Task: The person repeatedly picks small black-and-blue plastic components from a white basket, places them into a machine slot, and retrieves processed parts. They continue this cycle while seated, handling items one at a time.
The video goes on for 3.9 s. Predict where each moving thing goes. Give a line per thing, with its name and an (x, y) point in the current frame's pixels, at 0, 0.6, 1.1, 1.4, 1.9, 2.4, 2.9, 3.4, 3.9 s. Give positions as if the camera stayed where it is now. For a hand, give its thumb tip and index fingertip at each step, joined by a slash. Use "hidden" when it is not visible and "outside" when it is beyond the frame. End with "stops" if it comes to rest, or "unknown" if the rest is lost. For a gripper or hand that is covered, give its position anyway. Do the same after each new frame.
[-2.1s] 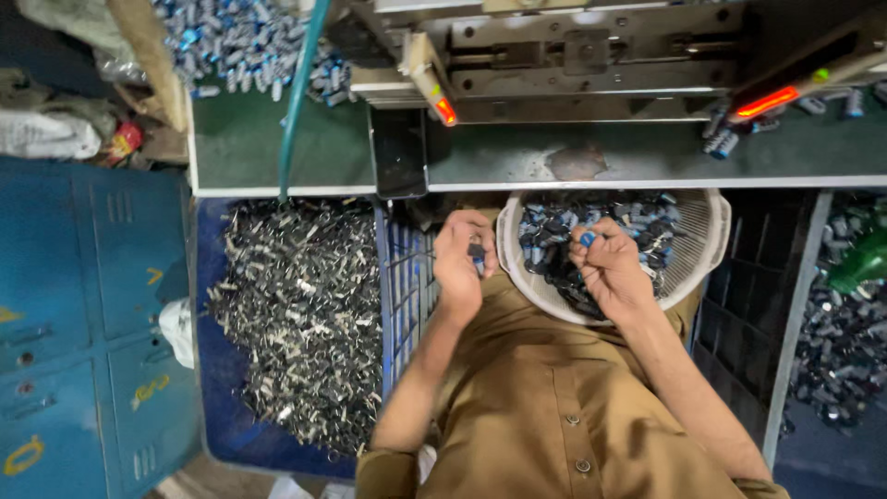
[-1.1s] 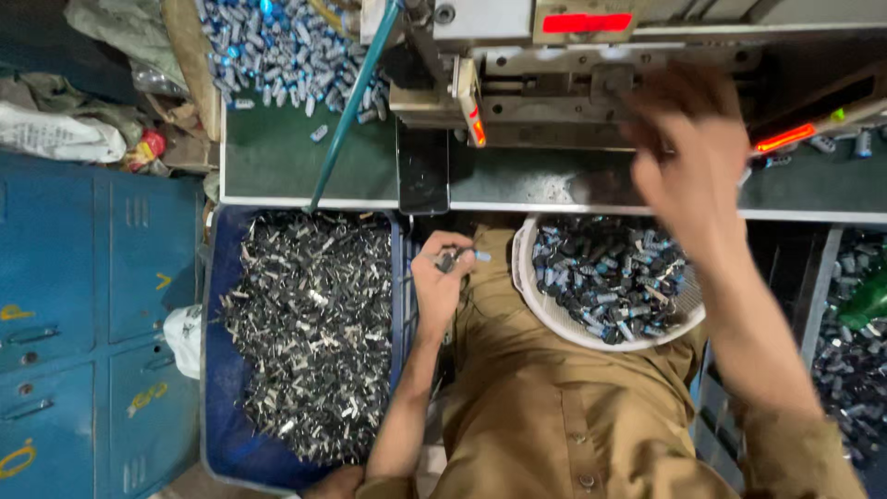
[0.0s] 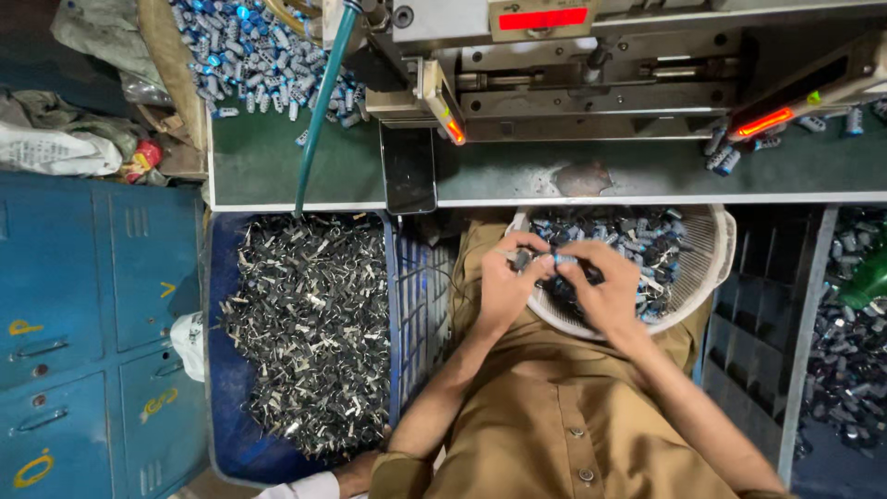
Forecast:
small blue plastic component: (560, 259) (546, 264) (614, 136) hidden hidden hidden hidden hidden hidden
small blue plastic component: hidden hidden hidden hidden hidden hidden hidden (580, 255) (601, 211)
left hand: (548, 260)/(543, 250) (541, 283)/(545, 282) (332, 285)/(351, 262) (460, 265)/(467, 262) (547, 267)/(546, 267) (535, 272)/(534, 270) (561, 247)/(563, 235) (569, 264)/(567, 258) (538, 264)/(541, 261)
right hand: (563, 264)/(567, 247) (549, 269)/(557, 261) (617, 135)/(646, 125) (605, 84)/(595, 89) (617, 95)/(600, 83) unknown

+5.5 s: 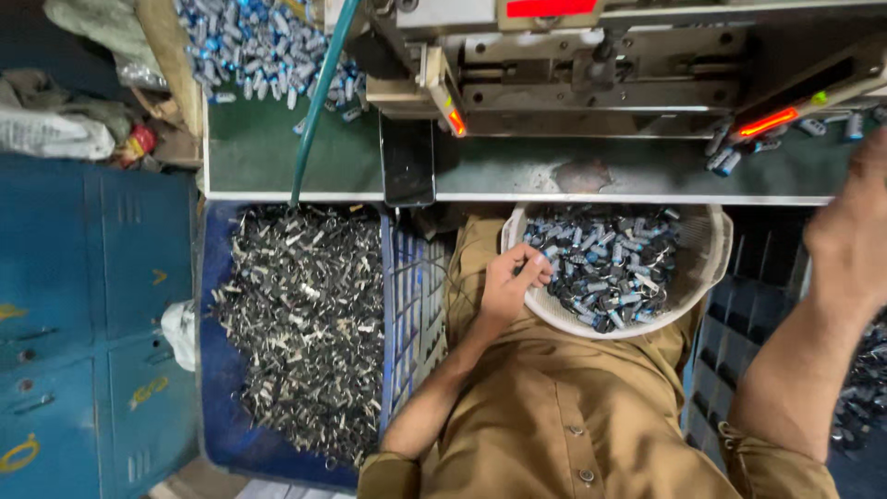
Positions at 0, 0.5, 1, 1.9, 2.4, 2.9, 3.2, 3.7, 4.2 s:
small blue plastic component: (543, 259) (564, 258) (565, 247) hidden hidden hidden hidden hidden hidden
left hand: (538, 258)/(545, 268) (543, 265)/(542, 256) (535, 269)/(534, 259) (486, 265)/(509, 264) (505, 256)/(517, 257) (530, 264)/(533, 264) (572, 287)/(567, 270) (559, 267)/(565, 253) (570, 262)/(571, 260)
right hand: (834, 182)/(857, 152) (557, 256)/(556, 248) (567, 247)/(583, 239) (608, 74)/(616, 72) unknown

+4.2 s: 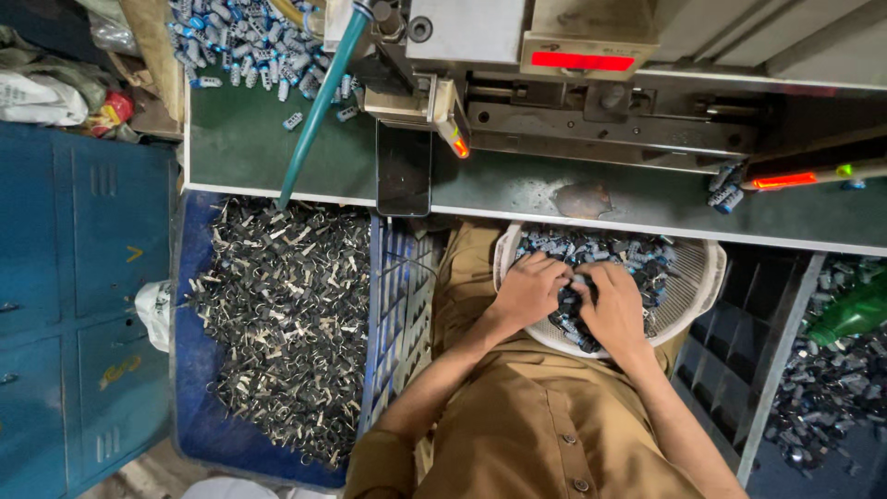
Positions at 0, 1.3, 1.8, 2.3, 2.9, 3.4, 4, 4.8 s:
small blue plastic component: hidden (573, 284) (569, 279) (562, 276) (564, 280) (558, 280) (552, 274) (587, 262)
left hand: (564, 280)/(565, 278) (559, 292)/(559, 286) (553, 297)/(553, 282) (550, 293)/(548, 276) (548, 292)/(549, 278) (546, 297)/(547, 282) (538, 292)/(539, 280) (568, 278)/(573, 261)
right hand: (580, 285)/(581, 270) (578, 287)/(589, 283) (568, 286)/(584, 284) (563, 282)/(578, 278) (561, 286)/(574, 276) (559, 285)/(572, 278) (551, 280)/(565, 272) (581, 267)/(606, 261)

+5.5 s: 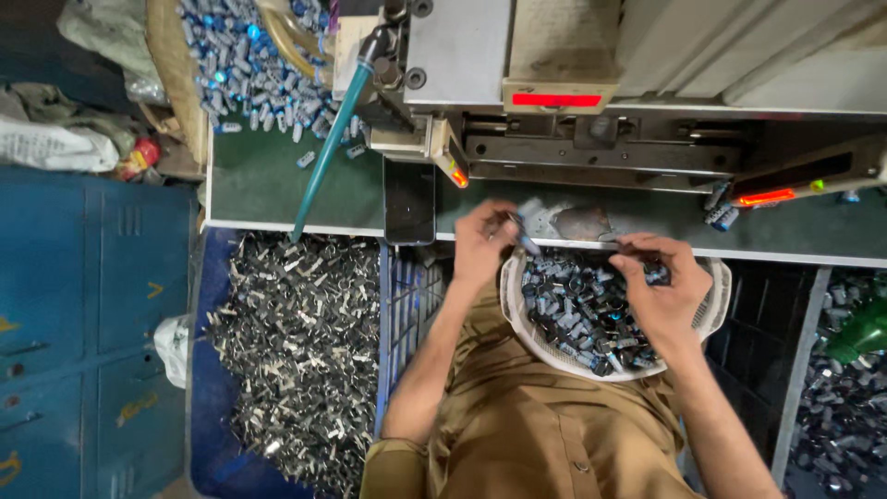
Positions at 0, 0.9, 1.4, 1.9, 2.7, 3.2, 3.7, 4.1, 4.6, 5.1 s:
small blue plastic component: (528, 244) (525, 239) (572, 295) (585, 288) (607, 183) hidden hidden hidden hidden hidden
small blue plastic component: hidden hidden hidden hidden (512, 266) (513, 269) (531, 299) (556, 305) (553, 308) (564, 301)
left hand: (520, 229)/(522, 214) (514, 224)/(519, 210) (553, 309)/(552, 296) (537, 308)/(540, 295) (500, 247)/(503, 237) (500, 246)/(504, 236) (514, 280)/(515, 268) (536, 298)/(534, 283) (539, 306)/(536, 296) (547, 311)/(547, 299)
right hand: (623, 252)/(644, 244) (829, 221)/(851, 199) (564, 295)/(576, 275) (584, 289)/(600, 286) (616, 194)/(624, 184) (608, 161)/(601, 161) (534, 307)/(544, 285) (547, 307)/(555, 298) (555, 314)/(559, 304) (560, 305)/(580, 293)

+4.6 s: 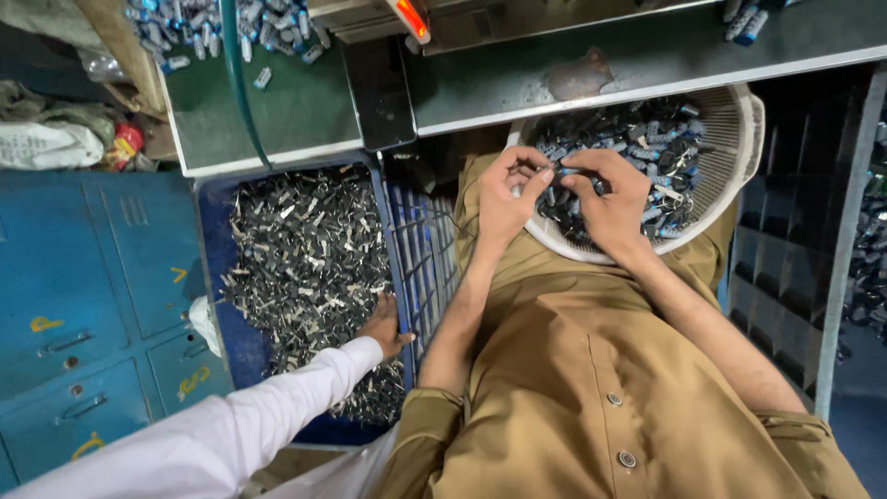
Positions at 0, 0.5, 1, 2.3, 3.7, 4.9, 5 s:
small blue plastic component: (565, 169) (578, 159) (567, 87) (585, 87) (586, 110) hidden hidden
left hand: (549, 173)/(544, 161) (559, 174)/(557, 161) (547, 93)/(544, 85) (534, 90)/(528, 84) (566, 163)/(559, 130) (574, 146)/(567, 150) (571, 142)/(564, 149)
right hand: (568, 176)/(571, 161) (575, 166)/(596, 145) (567, 96)/(590, 81) (595, 90)/(614, 60) (584, 119)/(610, 97) outside outside

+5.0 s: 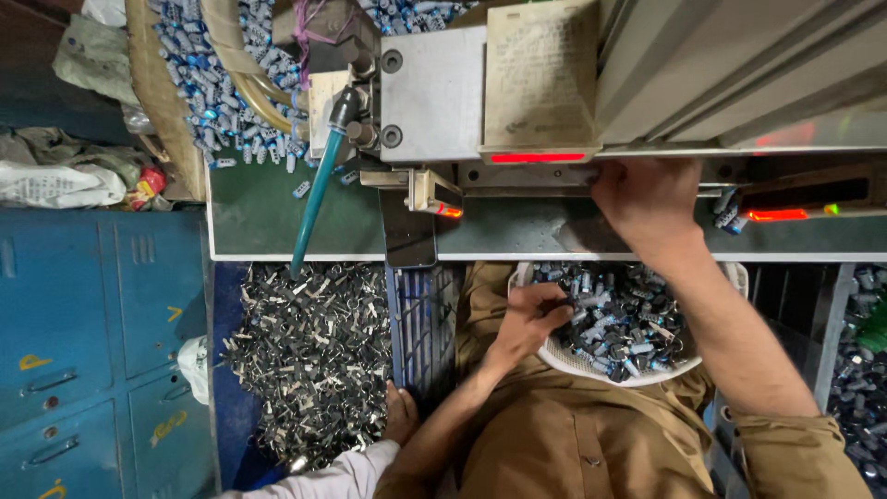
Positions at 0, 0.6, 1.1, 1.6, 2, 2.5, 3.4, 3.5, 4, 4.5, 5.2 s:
small blue plastic component: (565, 302) (569, 301) (584, 302) (583, 300) (567, 299) hidden hidden hidden hidden hidden hidden
small blue plastic component: hidden hidden hidden hidden hidden hidden (562, 309) (562, 313) (597, 302) hidden hidden
left hand: (570, 311)/(563, 312) (556, 313)/(545, 313) (567, 319)/(562, 316) (567, 309)/(563, 297) (554, 313)/(551, 299) (530, 307)/(534, 296) (547, 317)/(540, 304) (552, 317)/(548, 306) (500, 347)/(519, 342) (547, 325)/(547, 319) (552, 324)/(557, 297)

